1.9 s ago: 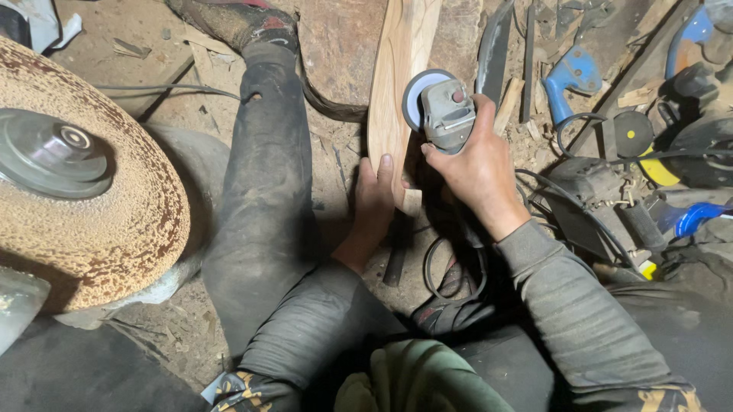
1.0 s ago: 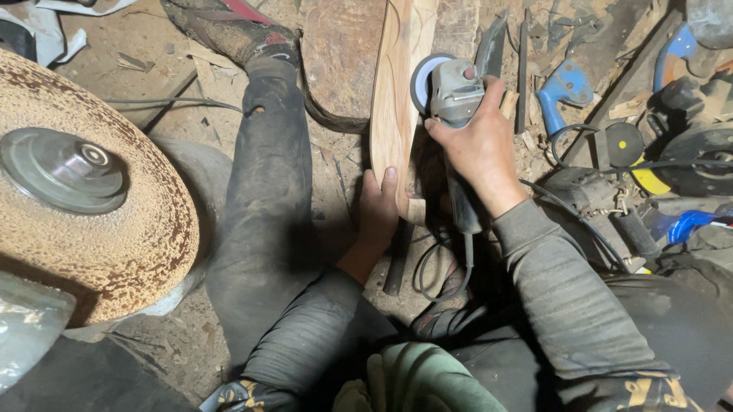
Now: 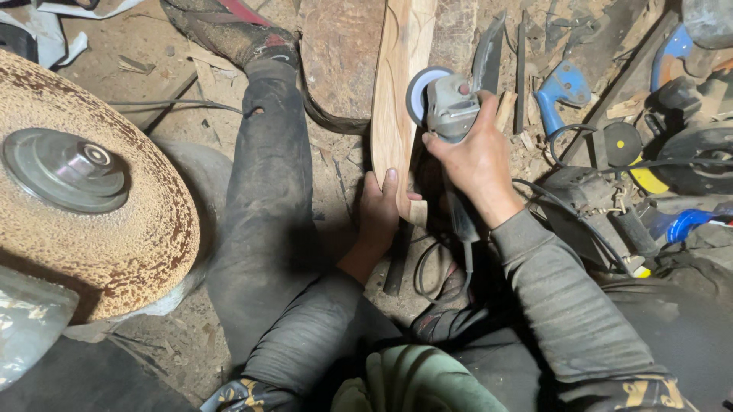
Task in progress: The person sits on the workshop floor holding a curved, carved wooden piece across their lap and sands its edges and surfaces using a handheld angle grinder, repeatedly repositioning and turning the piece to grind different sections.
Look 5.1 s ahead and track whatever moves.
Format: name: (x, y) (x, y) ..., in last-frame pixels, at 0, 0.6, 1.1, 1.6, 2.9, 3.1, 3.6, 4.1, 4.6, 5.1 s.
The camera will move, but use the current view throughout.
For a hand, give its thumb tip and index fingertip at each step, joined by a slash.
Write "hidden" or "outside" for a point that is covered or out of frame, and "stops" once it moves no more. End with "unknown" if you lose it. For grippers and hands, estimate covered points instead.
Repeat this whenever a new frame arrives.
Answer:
curved carved wooden piece: (397, 87) (397, 88) (397, 87) (393, 88) (404, 76) (374, 55) (336, 119) (341, 140) (389, 85) (398, 108)
handheld angle grinder: (451, 117) (455, 124) (459, 110) (449, 139) (532, 155) (619, 187) (551, 191) (512, 172) (526, 171) (516, 170)
left hand: (391, 170)/(395, 175) (390, 170)/(394, 174) (389, 168)/(394, 175) (375, 166)/(388, 170) (392, 135)/(389, 136) (397, 150)/(391, 134) (329, 124)/(324, 101) (319, 151)/(331, 121) (400, 122)/(398, 124) (390, 167)/(363, 154)
right hand: (429, 138)/(480, 94) (432, 148)/(481, 101) (433, 128)/(484, 84) (428, 165)/(476, 118) (500, 174)/(570, 124) (575, 203)/(669, 162) (519, 209)/(580, 168) (485, 191)/(540, 151) (496, 186)/(559, 150) (487, 190)/(544, 150)

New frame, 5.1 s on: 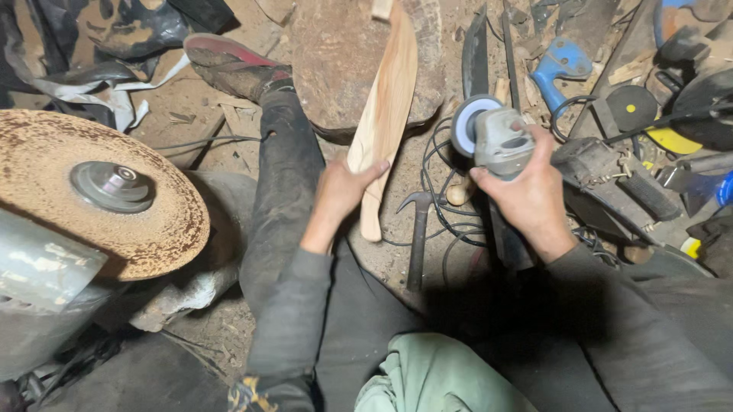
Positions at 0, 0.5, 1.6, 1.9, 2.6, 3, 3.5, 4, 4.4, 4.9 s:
curved carved wooden piece: (387, 112) (394, 132) (394, 131) (387, 138) (366, 173) (363, 174) (359, 177) (360, 180) (356, 178) (353, 178)
handheld angle grinder: (500, 150) (445, 174) (442, 117) (454, 75) (415, 195) (422, 174) (450, 116) (419, 179) (435, 127) (433, 108)
left hand: (385, 165)/(364, 159) (391, 183)/(377, 183) (391, 186)/(374, 181) (380, 188)/(361, 181) (347, 205)/(324, 210) (344, 203)/(321, 206) (338, 203)/(315, 207) (340, 208)/(317, 211) (336, 207)/(313, 208) (334, 203)/(307, 205)
right hand: (475, 173)/(526, 127) (434, 202)/(467, 151) (428, 144)/(466, 91) (435, 103)/(476, 47) (410, 223)/(432, 164) (415, 203)/(437, 149) (432, 142)/(467, 89) (412, 208)/(436, 152) (423, 154)/(455, 98) (422, 135)/(452, 76)

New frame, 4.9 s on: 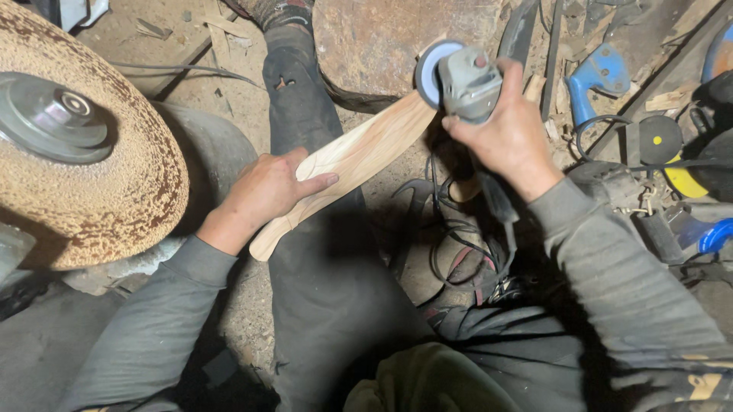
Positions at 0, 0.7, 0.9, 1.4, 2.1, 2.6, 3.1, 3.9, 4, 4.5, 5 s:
handheld angle grinder: (468, 94) (470, 90) (481, 43) (451, 138) (478, 66) (471, 94) (444, 140) (455, 141) (441, 163) (473, 120) (431, 183)
left hand: (335, 179)/(300, 174) (334, 177)/(298, 172) (332, 177)/(299, 170) (339, 182)/(304, 174) (334, 180)/(301, 171) (334, 177)/(304, 170) (338, 180)/(305, 173) (340, 181)/(310, 178) (343, 184)/(312, 177) (343, 186)/(314, 179) (345, 189)/(316, 182)
right hand: (448, 122)/(498, 62) (449, 123)/(498, 60) (459, 75)/(511, 6) (432, 171)/(475, 112) (456, 96)/(510, 27) (449, 125)/(499, 63) (428, 173)/(470, 112) (437, 172)/(484, 115) (424, 194)/(470, 136) (451, 147)/(504, 93) (419, 213)/(457, 155)

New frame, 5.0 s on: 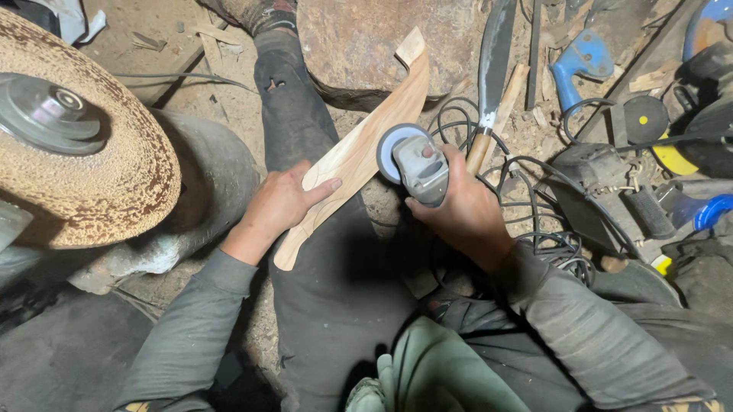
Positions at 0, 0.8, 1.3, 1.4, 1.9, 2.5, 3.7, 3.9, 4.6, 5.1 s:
curved carved wooden piece: (360, 153) (360, 154) (359, 153) (358, 153) (374, 133) (403, 115) (399, 118) (395, 123) (381, 125) (370, 124)
handheld angle grinder: (420, 172) (419, 171) (414, 183) (407, 189) (465, 142) (451, 177) (455, 116) (474, 91) (448, 129) (458, 96)
left hand: (337, 183)/(310, 179) (338, 184)/(308, 182) (339, 183)/(313, 176) (337, 183)/(312, 179) (348, 167)/(325, 178) (388, 163)/(372, 170) (385, 163)/(363, 167) (371, 162)/(353, 163) (351, 160)/(328, 168) (341, 153)/(319, 158)
right hand: (409, 202)/(444, 143) (409, 201)/(443, 143) (408, 217)/(436, 159) (402, 224)/(429, 165) (439, 169)/(490, 120) (430, 203)/(478, 156) (434, 141)/(484, 90) (446, 115)/(499, 65) (430, 157)/(479, 104) (437, 121)/(483, 70)

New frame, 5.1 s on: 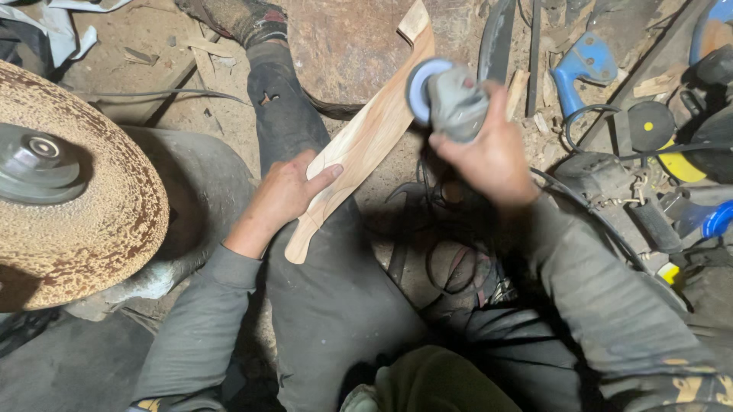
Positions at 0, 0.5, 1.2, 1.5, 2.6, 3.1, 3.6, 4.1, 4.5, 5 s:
curved carved wooden piece: (366, 137) (362, 132) (360, 132) (357, 131) (346, 149) stops
handheld angle grinder: (456, 109) (449, 111) (428, 143) (437, 128) (455, 93) (445, 106) (471, 23) (440, 115) (463, 91) (459, 108)
left hand: (336, 168)/(316, 173) (330, 163)/(310, 162) (331, 161)/(306, 163) (330, 159)/(304, 162) (320, 169)/(293, 168) (321, 170)/(298, 165) (318, 170)/(291, 164) (326, 173)/(298, 165) (325, 172)/(297, 169) (320, 171)/(296, 171)
right hand: (434, 135)/(481, 81) (430, 142)/(479, 86) (415, 178)/(454, 119) (420, 160)/(464, 101) (438, 127)/(476, 53) (434, 143)/(465, 68) (435, 50)/outside (428, 152)/(460, 81) (443, 126)/(478, 56) (442, 143)/(477, 75)

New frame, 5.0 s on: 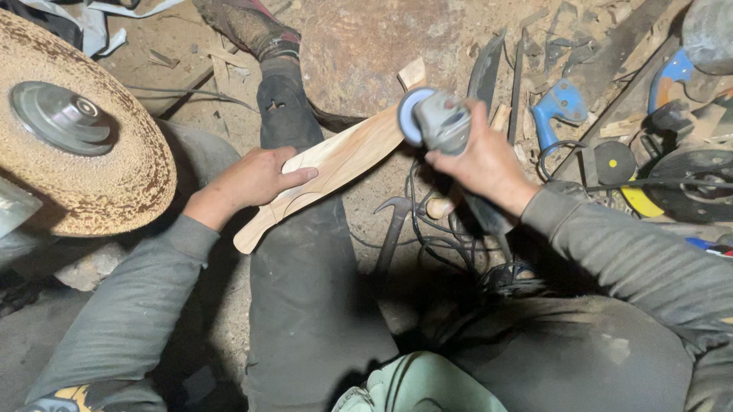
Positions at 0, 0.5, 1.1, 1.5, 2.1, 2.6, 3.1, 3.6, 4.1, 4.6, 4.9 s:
curved carved wooden piece: (341, 158) (341, 154) (338, 160) (338, 159) (345, 93) (414, 95) (417, 105) (423, 119) (404, 129) (396, 126) (396, 129)
handheld angle grinder: (444, 128) (452, 98) (438, 132) (437, 128) (573, 56) (665, 261) (648, 245) (638, 245) (599, 237) (439, 203) (438, 196)
left hand: (315, 173)/(293, 172) (309, 171)/(286, 170) (315, 175)/(292, 174) (312, 175)/(289, 174) (351, 137)/(355, 136) (420, 83)/(404, 69) (382, 136)/(380, 142) (401, 159)/(415, 167) (386, 190)/(395, 191) (363, 190)/(379, 191) (364, 192)/(381, 195)
right hand: (428, 158)/(462, 101) (429, 121)/(467, 64) (424, 161)/(456, 103) (421, 158)/(456, 99) (543, 68)/outside (661, 247)/(702, 222) (643, 231)/(703, 201) (633, 230)/(695, 202) (568, 234)/(637, 205) (422, 229)/(461, 184) (421, 222)/(464, 176)

